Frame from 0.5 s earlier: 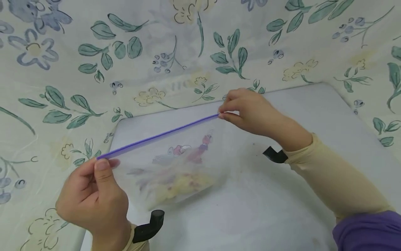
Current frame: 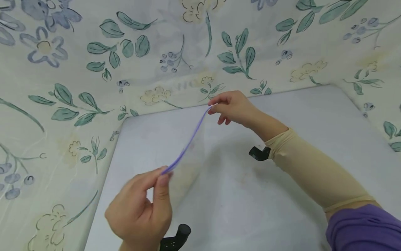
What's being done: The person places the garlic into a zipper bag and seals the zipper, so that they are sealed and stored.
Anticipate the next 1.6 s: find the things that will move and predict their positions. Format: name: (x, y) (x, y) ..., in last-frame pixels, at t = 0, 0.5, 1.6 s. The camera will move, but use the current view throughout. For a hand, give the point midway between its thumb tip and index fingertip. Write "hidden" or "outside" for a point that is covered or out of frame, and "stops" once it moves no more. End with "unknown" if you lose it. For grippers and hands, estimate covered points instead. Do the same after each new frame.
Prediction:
clear zipper bag with cartoon print and garlic inside: (187, 166) (221, 157) (245, 170)
left hand: (158, 170) (248, 178) (279, 182)
right hand: (200, 107) (216, 112) (243, 133)

